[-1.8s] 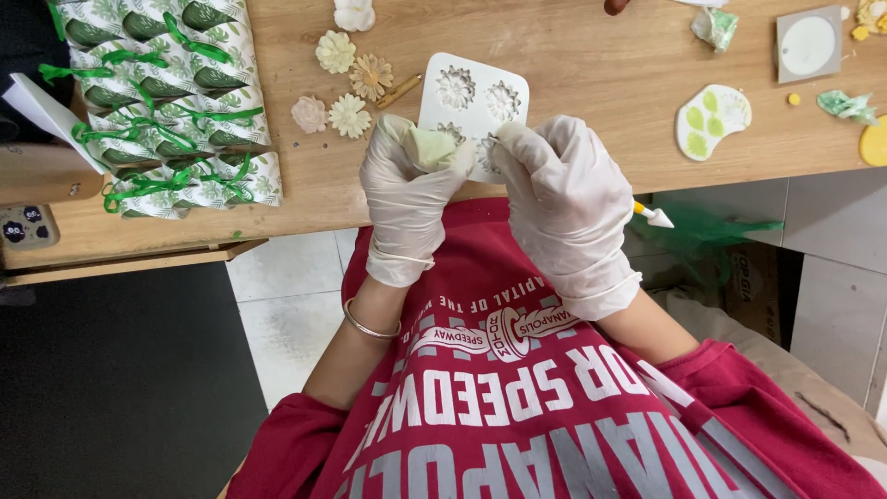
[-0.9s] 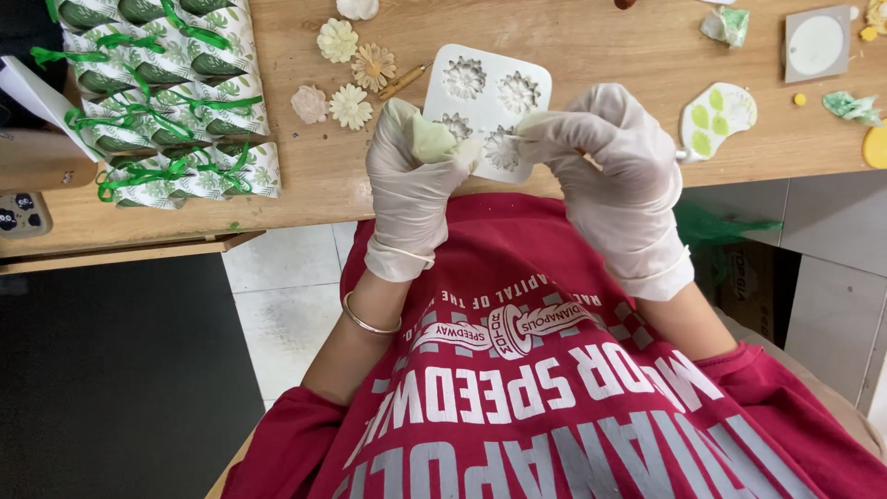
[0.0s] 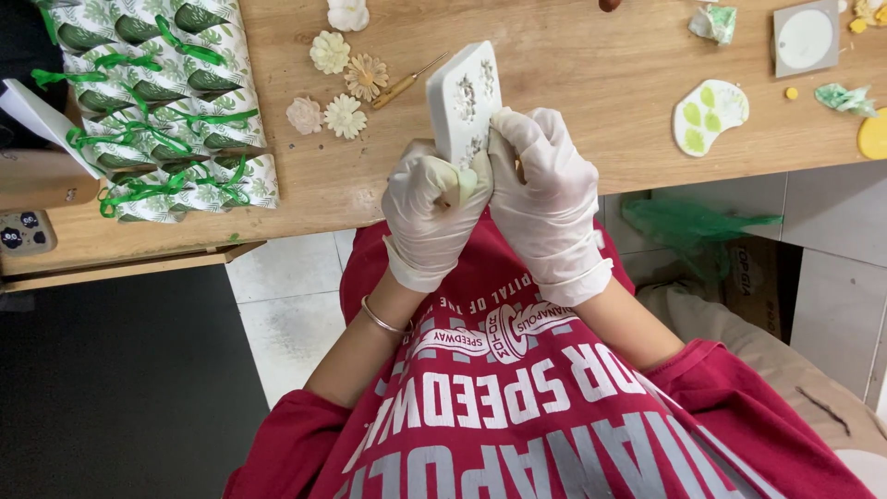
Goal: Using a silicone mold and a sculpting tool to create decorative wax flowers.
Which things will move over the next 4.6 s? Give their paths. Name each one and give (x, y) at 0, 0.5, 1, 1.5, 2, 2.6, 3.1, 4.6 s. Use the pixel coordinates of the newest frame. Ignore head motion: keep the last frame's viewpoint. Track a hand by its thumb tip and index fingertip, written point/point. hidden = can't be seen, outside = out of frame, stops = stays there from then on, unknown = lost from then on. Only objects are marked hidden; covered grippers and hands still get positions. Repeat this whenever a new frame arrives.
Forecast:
white silicone flower mold: (464, 108) (444, 94) (447, 109) (460, 123) (453, 126) (463, 137) (466, 127) (456, 126)
yellow sculpting tool with white tips: (534, 177) (534, 181) (550, 176) (568, 170) (569, 177) (590, 136) (585, 164) (588, 144)
left hand: (485, 154)/(454, 187) (454, 139)/(418, 148) (447, 148)/(426, 101) (467, 133)/(435, 112) (460, 130)/(432, 120) (472, 140)/(439, 121) (470, 134)/(443, 118) (460, 132)/(434, 119)
right hand: (494, 136)/(495, 121) (502, 130)/(495, 127) (510, 163)/(523, 170) (498, 150)/(509, 128) (497, 139)/(501, 125) (523, 147)/(507, 138) (519, 146)/(519, 131) (510, 161)/(513, 148)

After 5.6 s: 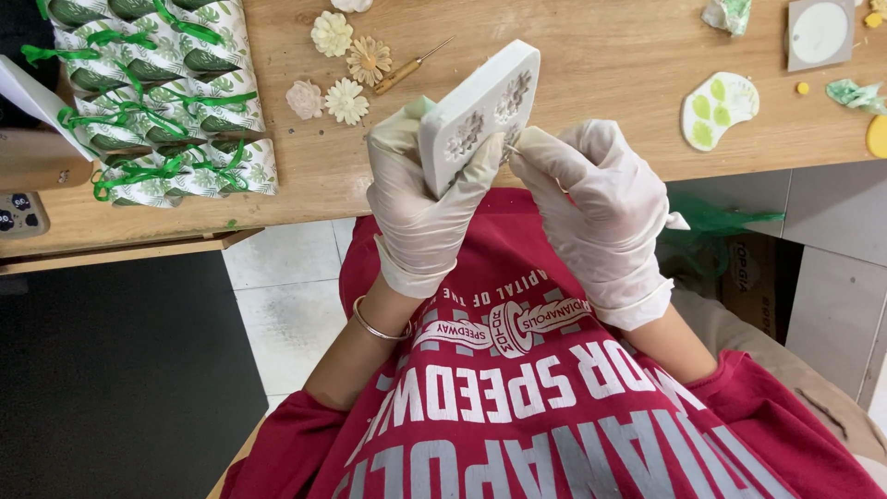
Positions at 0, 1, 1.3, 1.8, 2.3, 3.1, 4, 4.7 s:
white silicone flower mold: (478, 115) (502, 140) (507, 126) (507, 143) (505, 150) (487, 150) (492, 163) (505, 160)
yellow sculpting tool with white tips: (589, 187) (635, 167) (635, 161) (637, 164) (628, 171) (623, 151) (643, 170) (623, 166)
left hand: (492, 146)/(437, 118) (491, 146)/(470, 137) (496, 135)/(477, 122) (497, 150)/(476, 148) (490, 142)/(498, 121) (468, 117)/(478, 111) (479, 155)/(487, 132) (432, 123)/(440, 105)
right hand: (517, 159)/(524, 139) (589, 142)/(608, 136) (593, 136)/(611, 132) (595, 136)/(614, 129) (590, 145)/(608, 141) (559, 139)/(579, 109) (542, 188)/(561, 170) (569, 157)/(587, 128)

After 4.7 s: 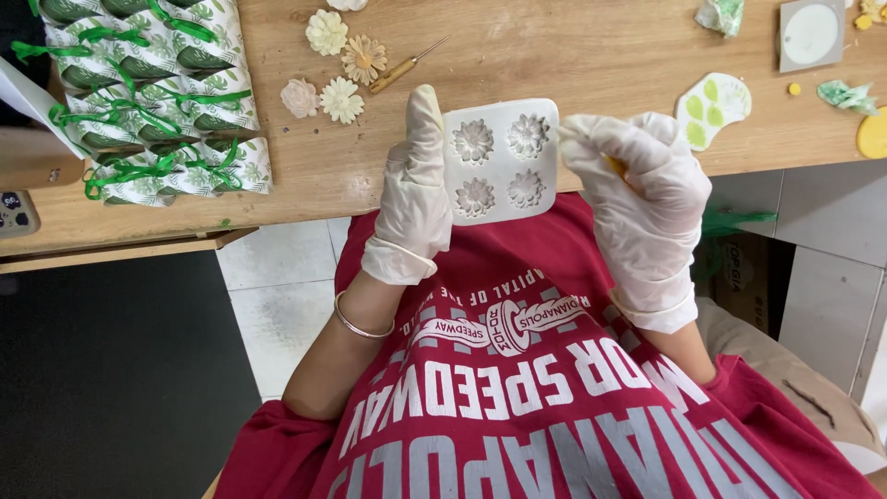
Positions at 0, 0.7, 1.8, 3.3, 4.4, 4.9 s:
white silicone flower mold: (499, 161) (521, 185) (515, 186) (517, 196) (518, 205) (515, 164)
yellow sculpting tool with white tips: (615, 165) (599, 170) (581, 161) (594, 177) hidden (576, 208)
left hand: (426, 124)/(434, 106) (486, 136)/(508, 133) (464, 122)/(496, 112) (473, 145)/(489, 126) (501, 162)/(490, 187) (534, 182)/(506, 146)
right hand: (562, 156)/(580, 128) (562, 143)/(551, 147) (560, 137)/(551, 140) (561, 154)/(546, 160) (570, 185)/(548, 179) (585, 141)/(567, 137)

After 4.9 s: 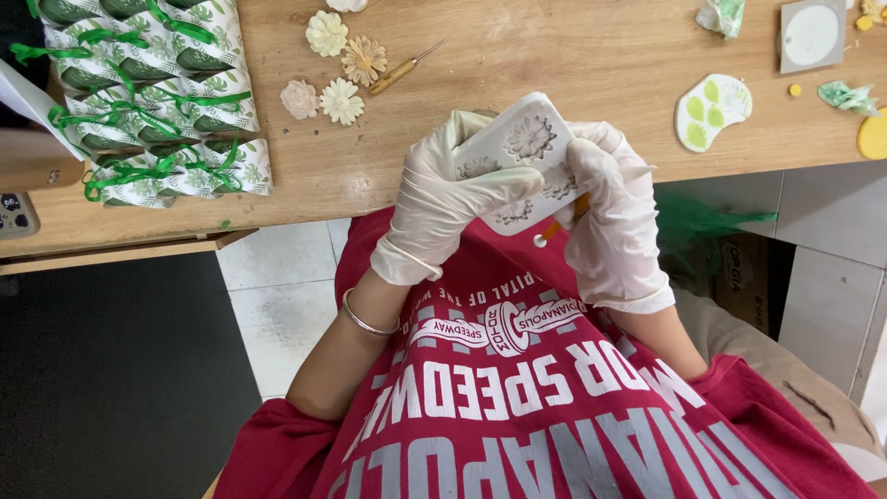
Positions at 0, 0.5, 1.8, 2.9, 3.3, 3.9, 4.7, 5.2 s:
yellow sculpting tool with white tips: (577, 208) (629, 149) (706, 141) (671, 262) (676, 246) (667, 241) (652, 211) (662, 217)
left hand: (535, 182)/(507, 145) (521, 183)/(493, 125) (505, 178)/(486, 135) (508, 188)/(487, 135) (510, 180)/(503, 128) (519, 176)/(506, 126) (503, 172)/(477, 142) (507, 172)/(480, 144)
right hand: (586, 141)/(568, 137) (607, 171)/(625, 110) (593, 156)/(617, 139) (575, 193)/(585, 186) (578, 180)/(606, 178) (572, 177)/(589, 177) (569, 174)/(588, 166) (574, 167)/(608, 166)

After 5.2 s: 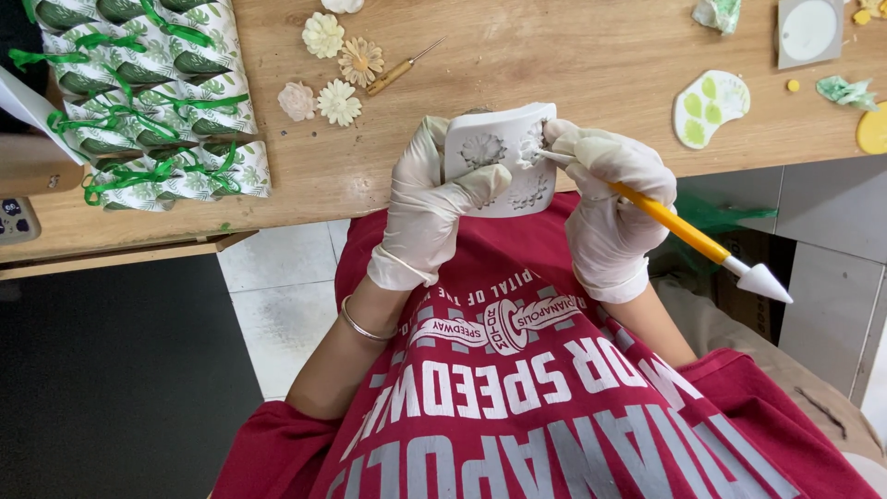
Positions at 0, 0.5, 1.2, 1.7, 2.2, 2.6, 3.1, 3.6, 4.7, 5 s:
white silicone flower mold: (500, 159) (423, 156) (441, 155) (466, 145) (469, 155) (471, 160) (476, 165) (478, 162) (475, 183) (463, 167)
yellow sculpting tool with white tips: (660, 215) (592, 94) (633, 126) (610, 197) (640, 157) (631, 157) (668, 154) (657, 161) (633, 111) (598, 103)
left hand: (504, 172)/(477, 144) (426, 150)/(403, 138) (444, 147)/(416, 131) (472, 157)/(433, 130) (474, 167)/(429, 143) (480, 176)/(438, 149) (485, 176)/(445, 148) (490, 177)/(454, 149) (481, 186)/(450, 156) (462, 164)/(434, 143)
right hand: (571, 166)/(605, 165) (547, 104)/(550, 102) (553, 142)/(578, 122) (544, 170)/(554, 162) (541, 162)/(570, 146) (543, 157)/(562, 143) (563, 154)/(579, 136) (558, 160)/(581, 151) (544, 155)/(563, 140) (544, 132)/(554, 124)

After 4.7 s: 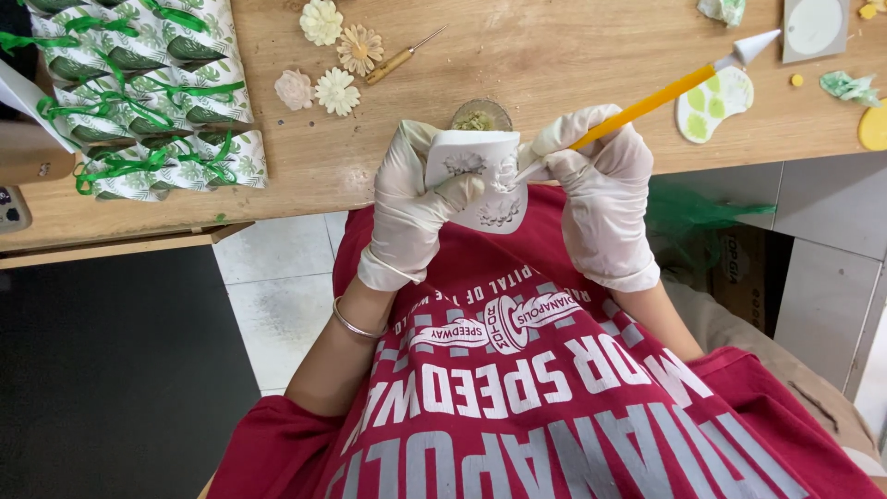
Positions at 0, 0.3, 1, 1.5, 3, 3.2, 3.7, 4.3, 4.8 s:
white silicone flower mold: (477, 179) (464, 162) (415, 151) (425, 150) (460, 155) (464, 156) (466, 161) stops
yellow sculpting tool with white tips: (640, 108) (604, 99) (580, 147) (574, 154) (629, 171) (616, 184) (606, 214) (615, 207) (609, 189)
left hand: (483, 182)/(451, 151) (464, 159)/(435, 137) (416, 141)/(391, 126) (429, 140)/(402, 126) (476, 176)/(425, 136) (483, 178)/(431, 140) (483, 183)/(434, 140) (474, 183)/(438, 135) (477, 179)/(439, 142)
right hand: (548, 151)/(567, 137) (548, 128)/(559, 120) (531, 145)/(540, 143) (531, 150)/(535, 146) (540, 166)/(558, 158) (538, 167)/(548, 159) (513, 176)/(525, 174) (516, 180)/(532, 175) (536, 177)/(534, 171)

